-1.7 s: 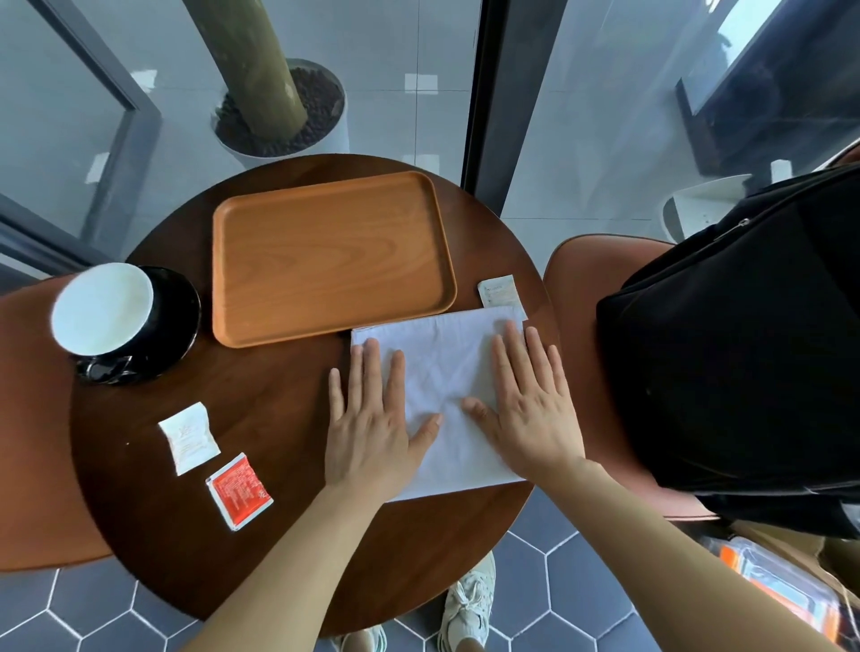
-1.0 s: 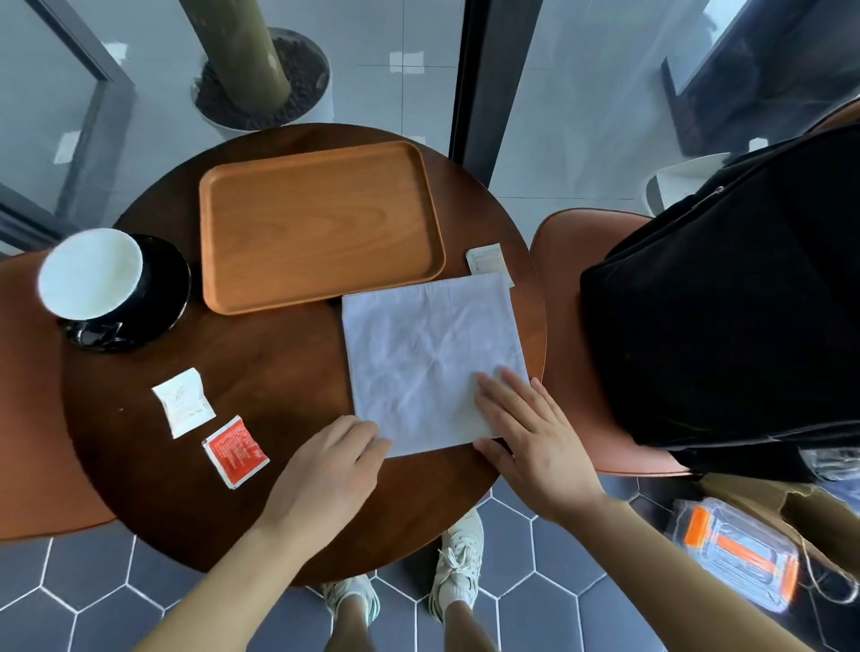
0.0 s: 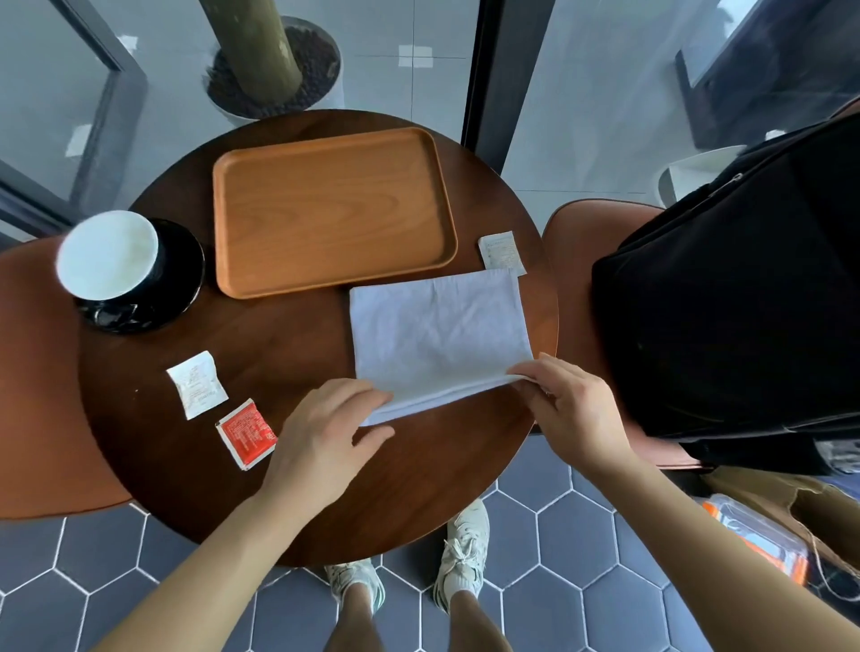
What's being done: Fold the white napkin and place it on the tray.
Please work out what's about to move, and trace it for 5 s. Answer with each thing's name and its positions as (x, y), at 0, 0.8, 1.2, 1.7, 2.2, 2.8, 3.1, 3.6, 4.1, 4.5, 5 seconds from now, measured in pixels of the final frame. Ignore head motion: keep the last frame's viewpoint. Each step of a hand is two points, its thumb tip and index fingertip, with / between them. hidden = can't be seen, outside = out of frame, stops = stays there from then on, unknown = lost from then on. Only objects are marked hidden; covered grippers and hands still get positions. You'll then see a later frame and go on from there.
white cloth napkin: (441, 341) (424, 384) (420, 380) (420, 378) (419, 377) (419, 377) (419, 377) (419, 377) (419, 377) (430, 375) (420, 378)
left hand: (387, 433)/(383, 398) (344, 416)/(342, 408) (332, 377)/(327, 377) (333, 371)/(328, 372) (403, 386)/(379, 338) (410, 392)/(381, 340) (409, 392)/(380, 339) (356, 424)/(325, 390) (351, 413)/(328, 403) (360, 409)/(357, 407) (348, 409)/(347, 401)
right hand: (519, 382)/(516, 373) (491, 351)/(494, 348) (476, 324)/(482, 323) (476, 319)/(482, 321) (429, 372)/(437, 324) (429, 377)/(444, 322) (438, 383)/(466, 321) (436, 383)/(463, 321) (381, 363)/(387, 316) (381, 356)/(388, 311) (405, 353)/(395, 328)

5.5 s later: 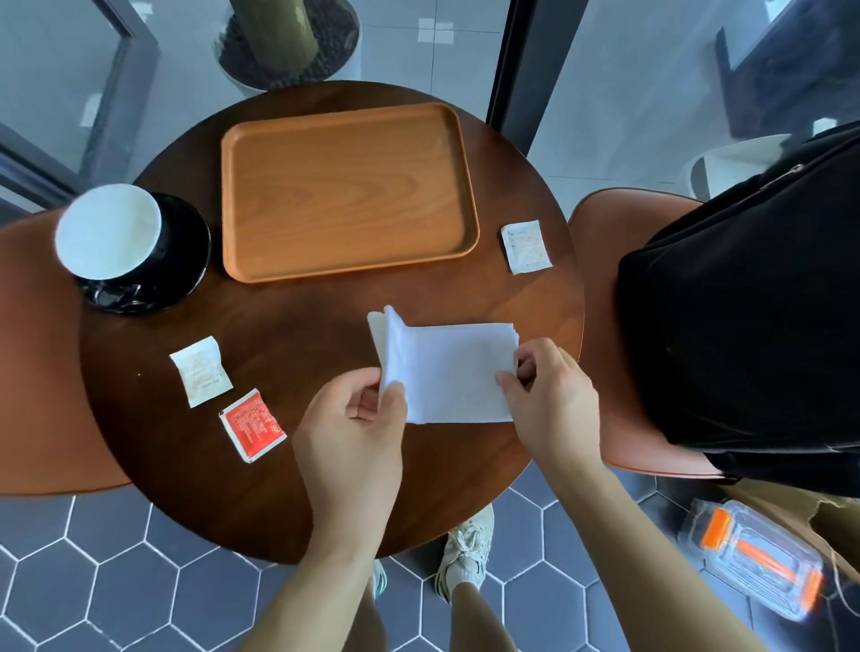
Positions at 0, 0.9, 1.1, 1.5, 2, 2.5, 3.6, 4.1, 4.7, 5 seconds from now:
white cloth napkin: (446, 371) (474, 367) (473, 370) (473, 370) (474, 373) (474, 373) (474, 373) (473, 372) (482, 367) (448, 351)
left hand: (395, 384)/(388, 372) (513, 404)/(490, 390) (486, 408)/(468, 392) (485, 395)/(473, 366) (512, 398)/(493, 332) (499, 396)/(464, 326) (504, 400)/(457, 331) (443, 380)/(422, 380) (460, 375)/(455, 365) (421, 328)/(407, 302)
right hand: (506, 376)/(520, 368) (501, 345)/(511, 356) (510, 351)/(520, 361) (516, 351)/(520, 357) (512, 356)/(510, 316) (507, 372)/(506, 323) (505, 370)/(507, 323) (503, 371)/(505, 324) (512, 369)/(517, 316) (500, 341)/(482, 319)

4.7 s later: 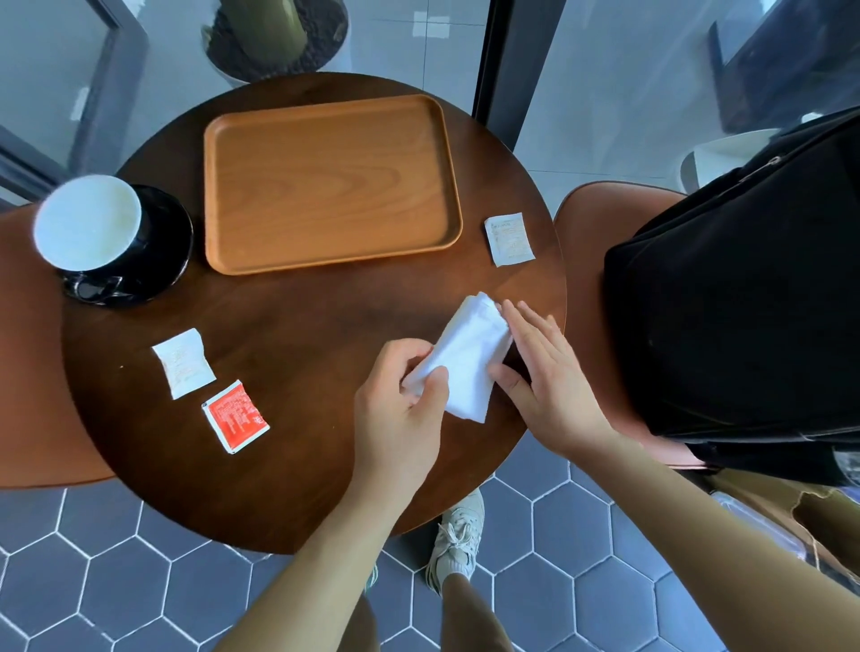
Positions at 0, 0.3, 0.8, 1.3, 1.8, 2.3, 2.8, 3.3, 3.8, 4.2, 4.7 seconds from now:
white cloth napkin: (462, 358) (426, 341) (351, 316) (280, 245) (283, 191) (281, 199) (266, 174) (259, 154) stops
left hand: (439, 366)/(434, 355) (399, 318)/(384, 292) (337, 346)/(299, 291) (259, 284)/(226, 224) (262, 218)/(233, 173) (267, 250)/(269, 244) (249, 215)/(251, 212) (238, 181)/(246, 176) (246, 184)/(253, 176) (245, 182)/(252, 170) (265, 196)/(258, 167)
right hand: (493, 360)/(498, 308) (478, 331)/(461, 310) (392, 319)/(396, 296) (319, 251)/(318, 225) (315, 190)/(320, 173) (324, 229)/(322, 225) (304, 207)/(303, 203) (301, 187)/(297, 182) (302, 188)/(297, 180) stops

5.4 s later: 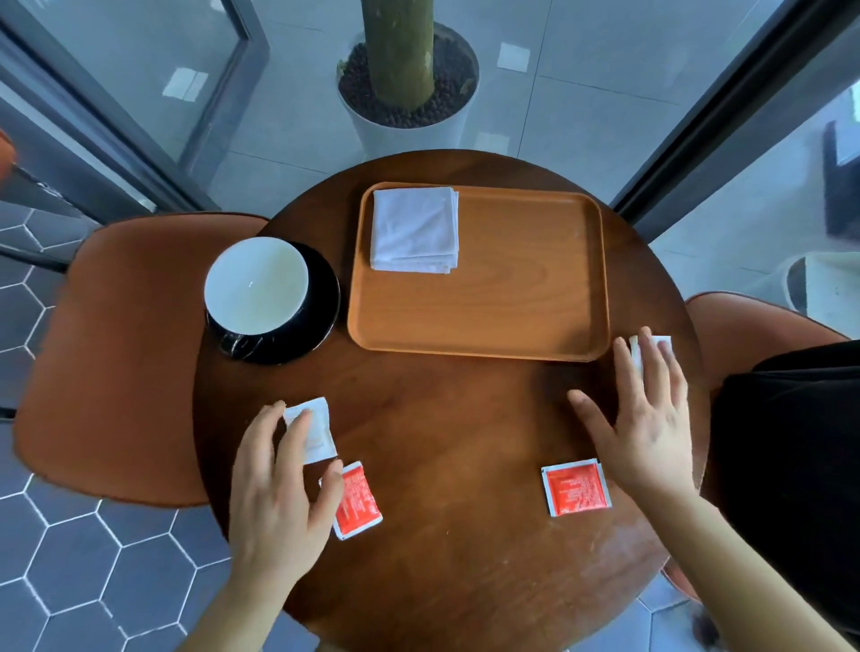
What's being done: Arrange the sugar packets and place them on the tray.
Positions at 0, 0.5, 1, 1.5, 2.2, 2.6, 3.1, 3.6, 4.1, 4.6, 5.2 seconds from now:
brown and white sugar packet: (310, 430) (366, 457) (415, 444) (429, 418) (432, 413) (406, 413) (387, 432) (386, 404) (394, 403) (403, 400) (387, 404)
brown and white sugar packet: (652, 359) (577, 409) (490, 409) (475, 411) (474, 401) (476, 406) (475, 409) (481, 410) (488, 420) (490, 422) (411, 399)
red sugar packet: (353, 500) (407, 510) (426, 496) (430, 476) (424, 471) stops
red sugar packet: (576, 488) (499, 514) (478, 511) (479, 494) (474, 486) stops
left hand: (331, 458)/(302, 420) (410, 473)/(376, 414) (439, 516)/(401, 432) (437, 505)/(415, 437) (440, 427)/(421, 369) (402, 405)/(385, 370) (377, 456)/(362, 424) (408, 411)/(365, 374) (384, 415)/(364, 385) (397, 406)/(384, 373) (357, 399)/(359, 362)
right hand: (578, 387)/(621, 345) (519, 437)/(549, 403) (480, 504)/(510, 428) (483, 503)/(492, 446) (471, 424)/(498, 376) (483, 408)/(494, 408) (476, 422)/(493, 379) (472, 427)/(492, 377) (491, 424)/(504, 391) (491, 422)/(499, 381) (412, 396)/(416, 357)

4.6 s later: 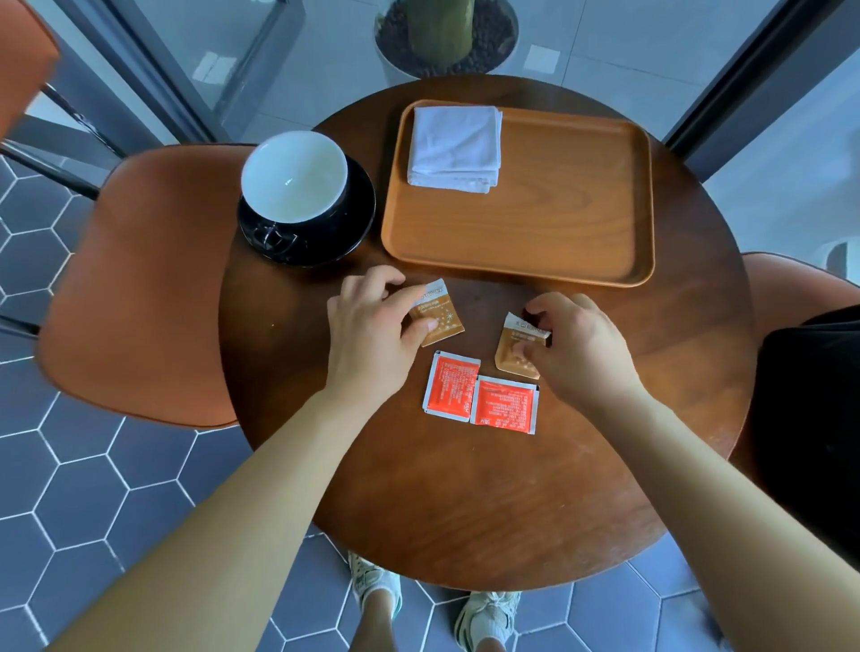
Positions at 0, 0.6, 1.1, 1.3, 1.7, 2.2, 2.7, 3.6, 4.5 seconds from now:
brown and white sugar packet: (434, 313) (418, 314) (422, 315) (426, 314) (427, 311) (452, 283) (430, 213) (414, 228) (418, 229)
brown and white sugar packet: (521, 347) (443, 310) (425, 311) (428, 311) (432, 306) (454, 281) (431, 210) (420, 225) (423, 227)
left hand: (427, 322)/(414, 288) (387, 305)/(391, 269) (390, 308)/(379, 274) (400, 307)/(386, 274) (407, 314)/(391, 278) (391, 335)/(372, 295) (399, 333)/(375, 287) (400, 335)/(375, 286) (464, 424)/(461, 375)
right hand: (523, 345)/(533, 305) (445, 305)/(452, 266) (444, 302)/(449, 275) (445, 302)/(449, 268) (435, 301)/(449, 264) (453, 280)/(482, 237) (429, 206)/(450, 177) (439, 222)/(447, 199) (501, 417)/(522, 406)

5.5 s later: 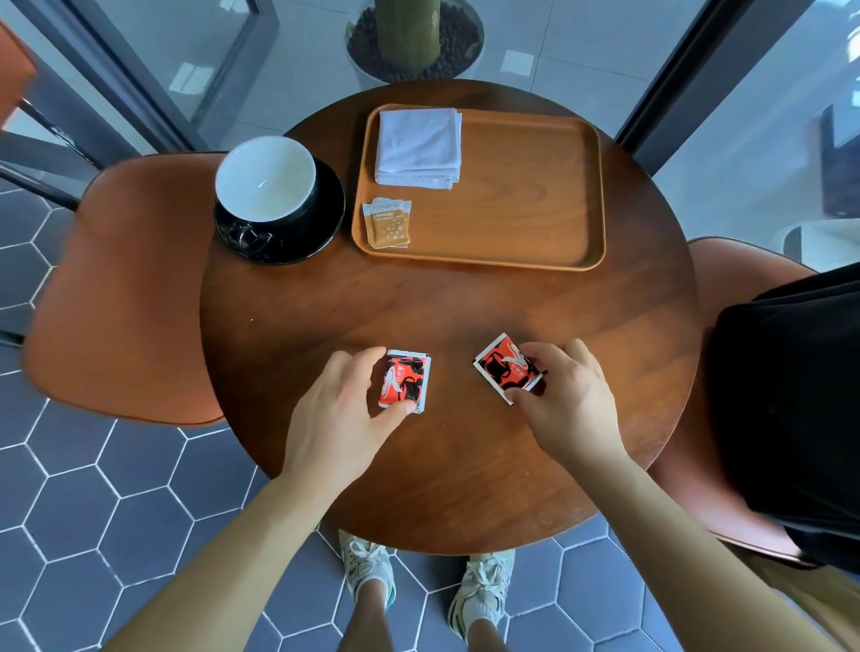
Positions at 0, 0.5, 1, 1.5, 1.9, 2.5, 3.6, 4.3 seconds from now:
red sugar packet: (404, 380) (407, 373) (403, 371) (404, 372) (404, 371) (420, 364) (430, 216) (414, 226)
red sugar packet: (509, 367) (515, 364) (429, 373) (425, 369) (417, 370) (426, 363) (431, 215) (416, 228)
left hand: (409, 404)/(378, 350) (405, 398)/(387, 359) (402, 396)/(381, 362) (396, 404)/(380, 369) (403, 411)/(392, 375) (407, 362)/(402, 355) (380, 308)/(372, 281) (387, 276)/(386, 250)
right hand: (512, 390)/(521, 347) (530, 365)/(516, 338) (441, 348)/(421, 316) (435, 375)/(451, 352) (416, 377)/(432, 349) (428, 369)/(444, 344) (446, 209)/(446, 214) (395, 203)/(385, 181)

